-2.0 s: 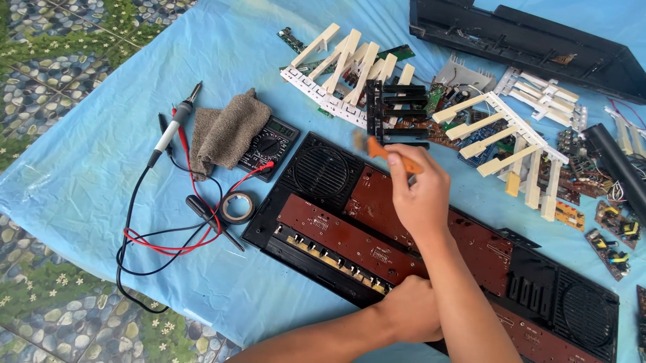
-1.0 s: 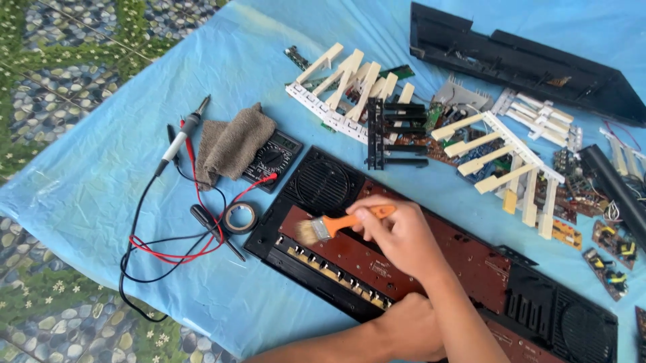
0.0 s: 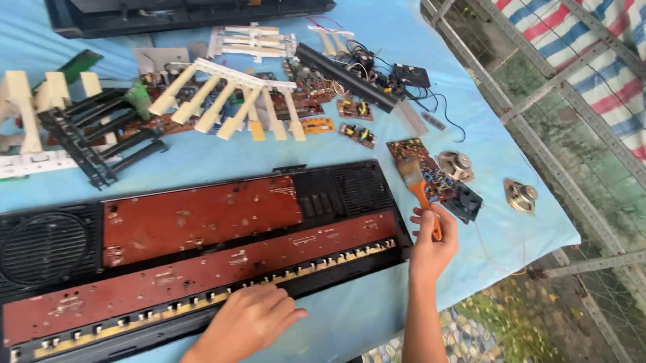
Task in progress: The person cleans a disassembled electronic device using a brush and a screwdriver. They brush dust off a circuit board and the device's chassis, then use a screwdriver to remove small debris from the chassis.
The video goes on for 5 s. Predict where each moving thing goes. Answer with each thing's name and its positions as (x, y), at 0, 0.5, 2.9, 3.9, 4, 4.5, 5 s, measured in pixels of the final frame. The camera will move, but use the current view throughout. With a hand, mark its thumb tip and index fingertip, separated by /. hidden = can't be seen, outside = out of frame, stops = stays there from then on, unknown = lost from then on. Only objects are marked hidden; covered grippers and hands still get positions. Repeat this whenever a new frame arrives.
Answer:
orange-handled paintbrush: (419, 192) (415, 207) stops
black-handled screwdriver: hidden hidden outside outside outside (346, 269) (290, 235)
left hand: (304, 314)/(280, 318) (293, 307)/(277, 304) outside outside outside (259, 293)/(233, 240) (264, 308)/(243, 246)
right hand: (428, 213)/(428, 207) (455, 234)/(460, 227) (297, 330)/(289, 316) (309, 341)/(311, 322) (313, 346)/(323, 314) (338, 271)/(357, 246) (289, 238)/(303, 224)

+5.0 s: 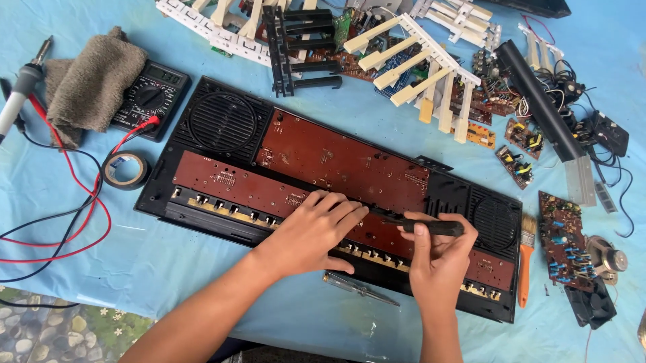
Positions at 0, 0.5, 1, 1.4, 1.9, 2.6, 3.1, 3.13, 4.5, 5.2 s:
black-handled screwdriver: (426, 226) (403, 220) (376, 221) (375, 221) (378, 216) (368, 212) (367, 209) (367, 208) (377, 213) (378, 214)
left hand: (353, 271)/(363, 208) (346, 268)/(350, 211) (345, 268)/(356, 206) (344, 269)/(356, 207) (345, 269)/(358, 208) (345, 267)/(359, 205) (346, 268)/(353, 209) (346, 268)/(355, 208) (345, 266)/(359, 206) (348, 267)/(361, 205)
right hand: (421, 227)/(438, 220) (395, 226)/(408, 209) (384, 234)/(391, 231) (367, 238)/(409, 243) (381, 238)/(411, 231) (407, 236)/(382, 215) (375, 246)/(365, 210) (372, 244)/(373, 218) (406, 236)/(403, 240) (384, 232)/(410, 237)

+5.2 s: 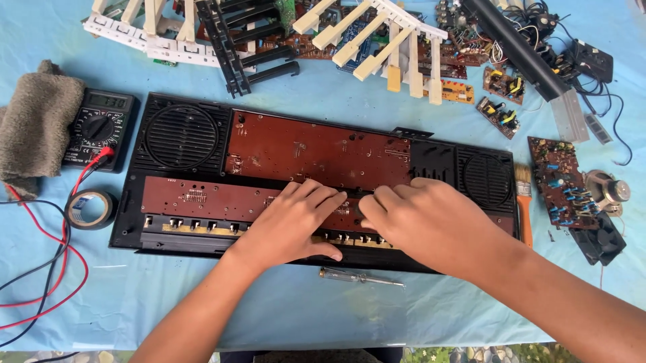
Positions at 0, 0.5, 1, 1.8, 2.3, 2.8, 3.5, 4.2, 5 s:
black-handled screwdriver: (357, 202) (362, 206) hidden hidden (361, 206) (370, 202) (432, 208) (499, 215) (461, 222)
right hand: (367, 220)/(394, 219) (372, 218)/(396, 217) (385, 220)/(363, 199) (368, 222)/(378, 205) (361, 220)/(391, 212) (415, 210)/(393, 201) (369, 224)/(366, 199) (480, 211)/(481, 206) (471, 238)/(473, 229)

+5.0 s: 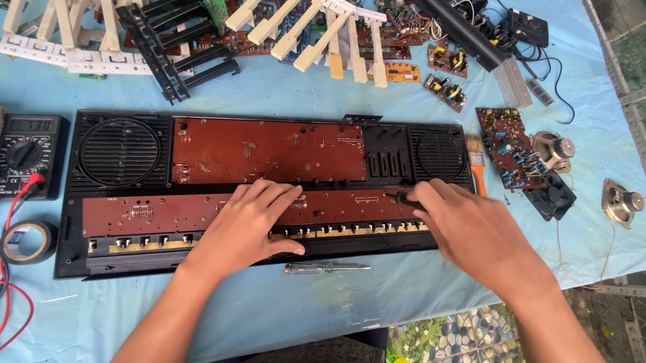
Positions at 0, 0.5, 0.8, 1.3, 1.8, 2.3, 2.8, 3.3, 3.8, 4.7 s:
black-handled screwdriver: (408, 200) (402, 200) (405, 199) (400, 206) (414, 198) (405, 199) (406, 198) (409, 198) (420, 211) (424, 217)
left hand: (303, 252)/(299, 189) (302, 252)/(298, 189) (303, 252)/(298, 190) (302, 252)/(297, 190) (304, 257)/(300, 194) (301, 251)/(300, 191) (302, 252)/(300, 190) (301, 249)/(301, 190) (300, 253)/(300, 192) (302, 262)/(300, 203)
right hand: (418, 214)/(420, 205) (396, 211)/(421, 204) (409, 211)/(438, 206) (404, 228)/(425, 223) (415, 207)/(448, 209) (445, 217)/(422, 212) (398, 206)/(426, 204) (402, 206)/(419, 203) (412, 218)/(419, 208) (416, 217)/(426, 213)

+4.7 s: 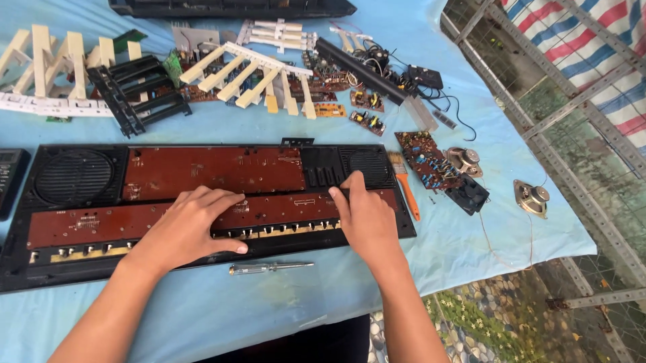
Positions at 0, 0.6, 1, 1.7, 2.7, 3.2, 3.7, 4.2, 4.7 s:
black-handled screwdriver: (343, 194) (341, 170) (345, 155) (339, 158) (344, 158) (328, 162) (332, 162) stops
right hand: (334, 192)/(346, 192) (329, 172)/(339, 171) (342, 152)/(337, 159) (331, 160)/(336, 134) (333, 160)/(348, 154) (333, 161)/(332, 152) (341, 160)/(334, 153) (331, 158)/(329, 150) (320, 164)/(332, 158)

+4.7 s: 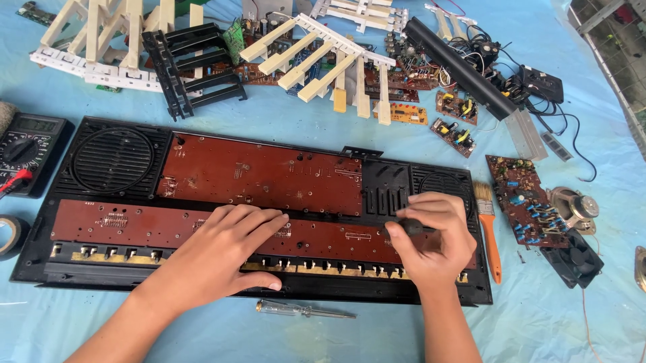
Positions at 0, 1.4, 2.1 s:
black-handled screwdriver: (410, 227) (415, 226) (421, 219)
right hand: (392, 222)/(410, 216) (381, 223)/(405, 220) (411, 221)/(389, 197)

